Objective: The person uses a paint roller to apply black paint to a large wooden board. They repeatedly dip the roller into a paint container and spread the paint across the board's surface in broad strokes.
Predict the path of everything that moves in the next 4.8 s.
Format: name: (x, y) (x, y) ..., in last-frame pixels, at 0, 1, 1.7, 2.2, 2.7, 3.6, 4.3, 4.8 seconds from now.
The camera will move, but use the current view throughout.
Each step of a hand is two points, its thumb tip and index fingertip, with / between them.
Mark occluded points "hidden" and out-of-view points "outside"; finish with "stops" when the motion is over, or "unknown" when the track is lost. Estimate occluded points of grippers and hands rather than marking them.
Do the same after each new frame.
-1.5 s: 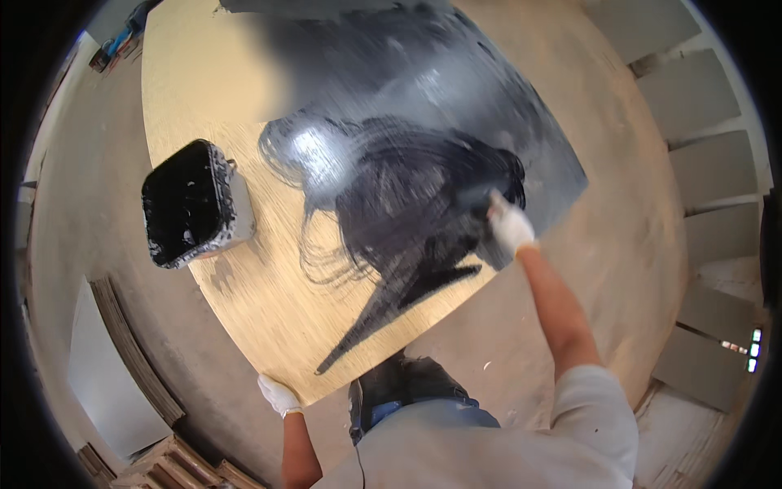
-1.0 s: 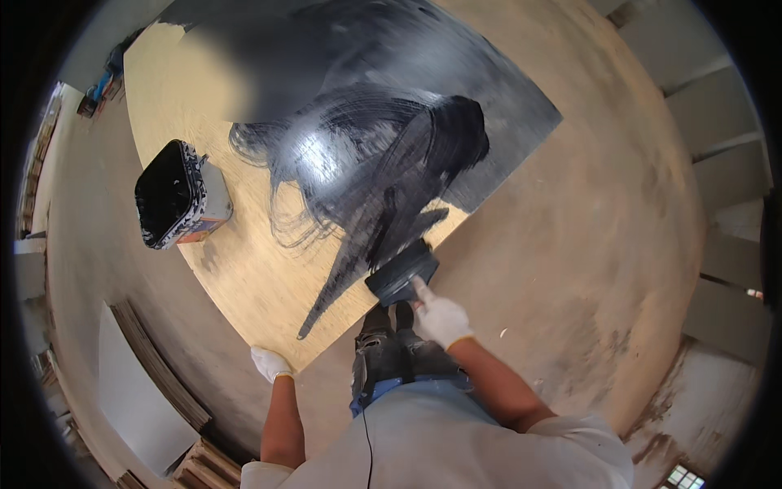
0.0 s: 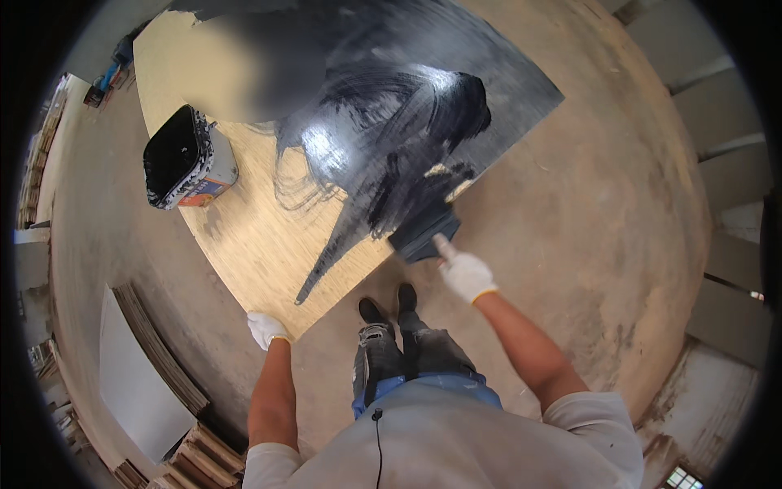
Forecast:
wide black paint brush with wooden handle: (424, 232) (456, 199) (387, 277) (341, 300) (365, 282) (329, 309) (267, 300) (269, 305)
left hand: (251, 312)/(258, 315) (251, 302)/(260, 308) (300, 369)/(308, 369) (329, 399)/(329, 398) (332, 396)/(333, 395) (331, 394)/(334, 390) (342, 407)/(344, 405) (367, 415)/(370, 413)
right hand: (443, 261)/(439, 236) (469, 223)/(469, 202) (411, 298)/(408, 274) (365, 322)/(358, 296) (382, 308)/(380, 279) (348, 331)/(343, 303) (289, 308)/(276, 290) (290, 295)/(272, 294)

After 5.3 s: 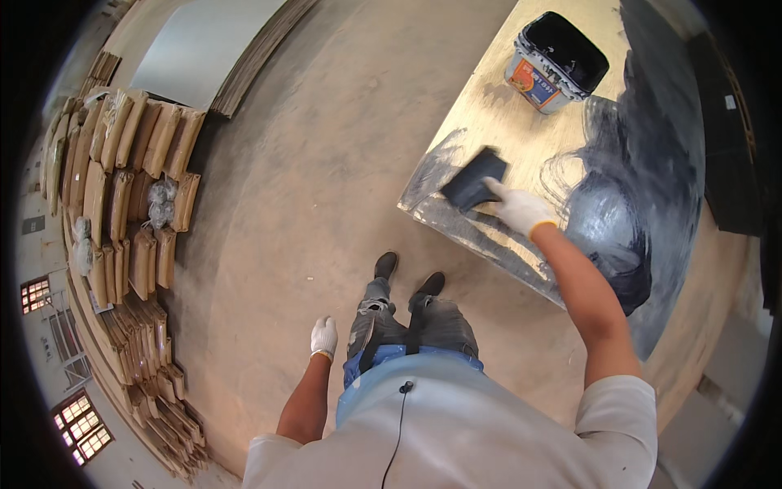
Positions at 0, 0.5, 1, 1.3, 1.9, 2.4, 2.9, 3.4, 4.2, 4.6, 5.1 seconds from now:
wide black paint brush with wooden handle: (474, 178) (470, 194) (420, 207) (451, 220) (467, 232) (437, 201) (463, 262) (442, 250) (486, 253) (515, 267) (572, 290)
left hand: (330, 319)/(328, 318) (330, 315)/(328, 313) (330, 314)/(328, 311) (329, 307)/(327, 306) (329, 259)/(328, 258) (339, 240)/(337, 239) (335, 237)/(333, 236) (344, 231)/(341, 228) (332, 239)/(328, 236) (337, 239)/(333, 236) (365, 272)/(358, 272)
right hand: (495, 205)/(489, 180) (484, 222)/(482, 196) (437, 236)/(433, 209) (463, 251)/(462, 223) (463, 268)/(477, 244) (431, 238)/(445, 215) (444, 290)/(467, 274) (427, 280)/(449, 263) (476, 284)/(493, 266) (503, 296)/(519, 281) (566, 317)/(574, 298)

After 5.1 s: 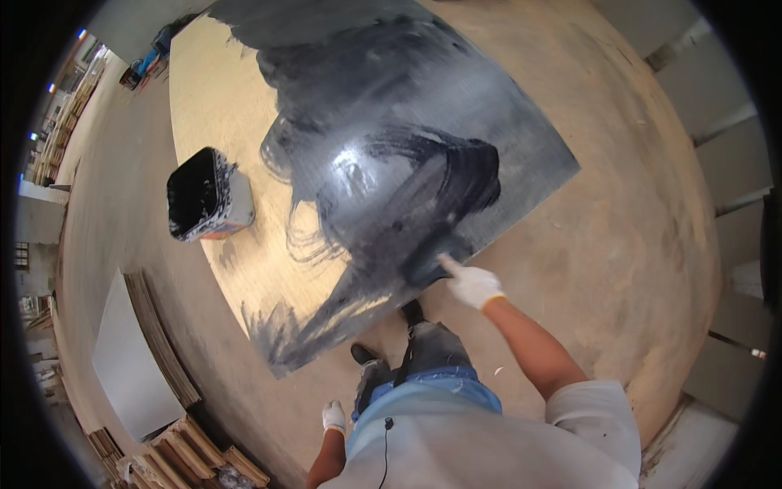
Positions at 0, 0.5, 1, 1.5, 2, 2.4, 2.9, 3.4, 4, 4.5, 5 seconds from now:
wide black paint brush with wooden handle: (433, 258) (402, 223) (426, 275) (472, 244) (387, 239) (504, 204) (353, 189) (486, 174) (367, 262) (317, 254) (334, 258)
left hand: (336, 402)/(337, 403) (329, 401)/(328, 402) (338, 396)/(335, 397) (328, 397)/(325, 396) (334, 401)/(331, 400) (352, 407)/(350, 409) (345, 412)/(344, 412) (369, 422)/(370, 424) (356, 408)/(355, 408) (353, 416)/(354, 417) (311, 415)/(312, 413)
right hand: (453, 280)/(445, 257) (435, 238)/(415, 224) (443, 303)/(437, 279) (485, 272)/(482, 248) (414, 258)/(400, 240) (526, 219)/(531, 217) (376, 191)/(387, 192) (504, 182)/(511, 183) (393, 263)/(406, 261) (340, 256)/(355, 256) (347, 277)/(363, 282)

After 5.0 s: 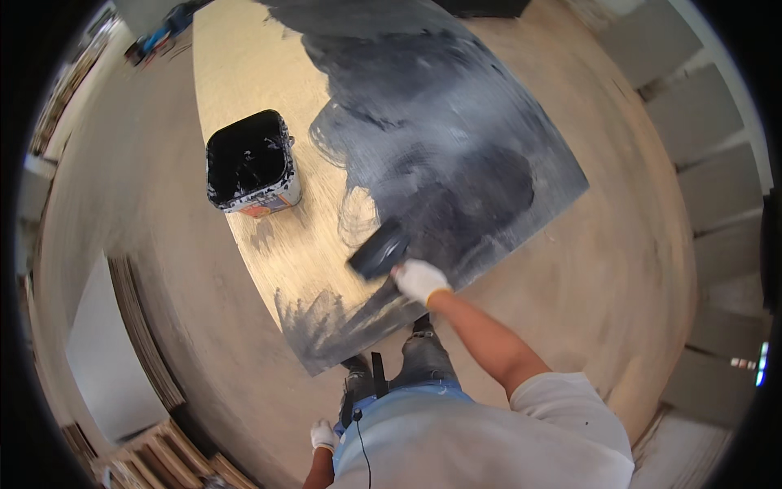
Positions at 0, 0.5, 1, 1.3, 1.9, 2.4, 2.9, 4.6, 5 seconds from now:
wide black paint brush with wooden handle: (380, 251) (426, 229) (527, 211) (428, 256) (405, 308) (411, 296) (396, 319) (411, 311) (406, 311)
left hand: (327, 421)/(326, 419) (279, 414)/(280, 413) (310, 429)/(308, 430) (312, 425)/(308, 425) (291, 415)/(290, 412) (229, 410)/(230, 408) (230, 382)/(230, 378) (218, 364)/(218, 359) (216, 360)/(216, 356)
right hand: (395, 269)/(406, 276) (433, 248)/(436, 256) (534, 224)/(534, 238) (447, 270)/(453, 279) (415, 331)/(424, 339) (411, 312)/(416, 324) (403, 339)/(413, 348) (424, 325)/(437, 335) (420, 328)/(434, 338)

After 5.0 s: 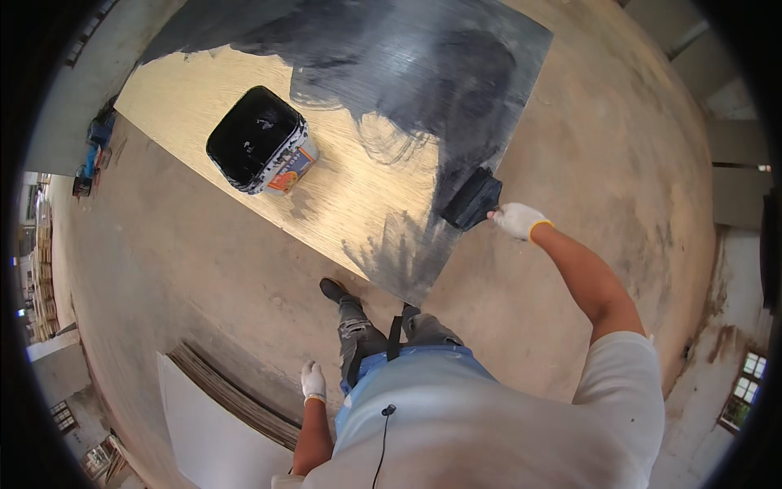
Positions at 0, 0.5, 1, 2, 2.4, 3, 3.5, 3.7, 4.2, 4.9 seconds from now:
wide black paint brush with wooden handle: (472, 199) (474, 207) (454, 222) (433, 250) (427, 261) (383, 195) (435, 188) (336, 126) (267, 138) (243, 131)
square bucket of black paint: (262, 141) (262, 141) (262, 141) (262, 141) (262, 141) (262, 141) (262, 141) (262, 141) (271, 139) (242, 124)
left hand: (317, 363)/(315, 359) (314, 365)/(311, 361) (310, 360)/(305, 356) (315, 358)/(311, 354) (313, 356)/(309, 351) (304, 353)/(301, 349) (265, 267)/(268, 261) (259, 204)/(277, 198) (255, 193)/(272, 189) (221, 152)/(233, 153)
right hand: (493, 205)/(508, 213) (492, 218)/(506, 223) (472, 238)/(485, 244) (454, 265)/(466, 271) (446, 275)/(458, 283) (401, 213)/(417, 219) (433, 231)/(446, 222) (365, 177)/(378, 156) (275, 142)/(283, 142) (247, 131)/(256, 123)

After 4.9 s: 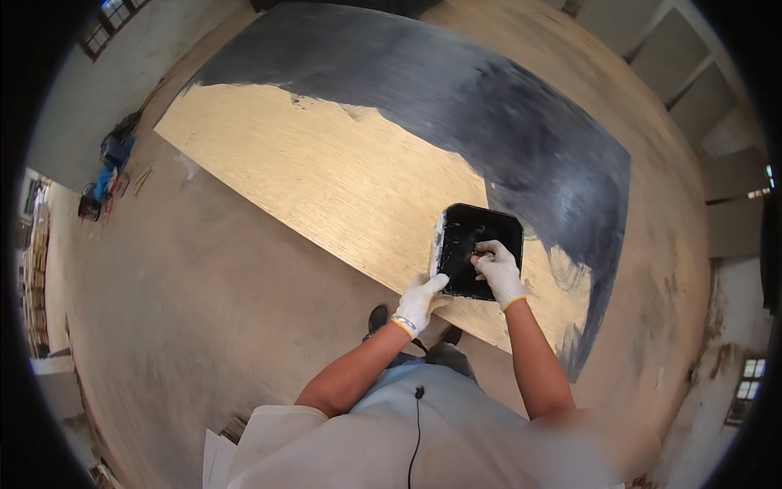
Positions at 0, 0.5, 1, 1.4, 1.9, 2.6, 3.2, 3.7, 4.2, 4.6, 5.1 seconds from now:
wide black paint brush with wooden handle: (463, 254) (411, 217) (381, 201) (369, 196) (366, 176) (447, 243) (570, 320) (572, 301) (546, 284) (557, 330) (544, 311)
square bucket of black paint: (477, 252) (433, 228) (383, 205) (372, 198) (354, 189) (335, 187) stops
left hand: (443, 276)/(443, 273) (400, 258)/(401, 255) (354, 235)/(357, 232) (342, 227)/(348, 224) (328, 218)/(339, 213) (272, 232)/(295, 238) (335, 318)/(341, 325) (356, 331)/(355, 330) (355, 340)/(351, 336) (359, 350)/(356, 347) (362, 337)/(358, 334)
right hand: (476, 258)/(478, 248) (409, 230)/(419, 220) (400, 210)/(397, 198) (390, 213)/(388, 201) (394, 202)/(399, 188) (479, 261)/(480, 253) (593, 338)/(593, 331) (555, 299)/(556, 294) (575, 285)/(570, 281) (571, 358)/(573, 354) (541, 351)/(546, 338)

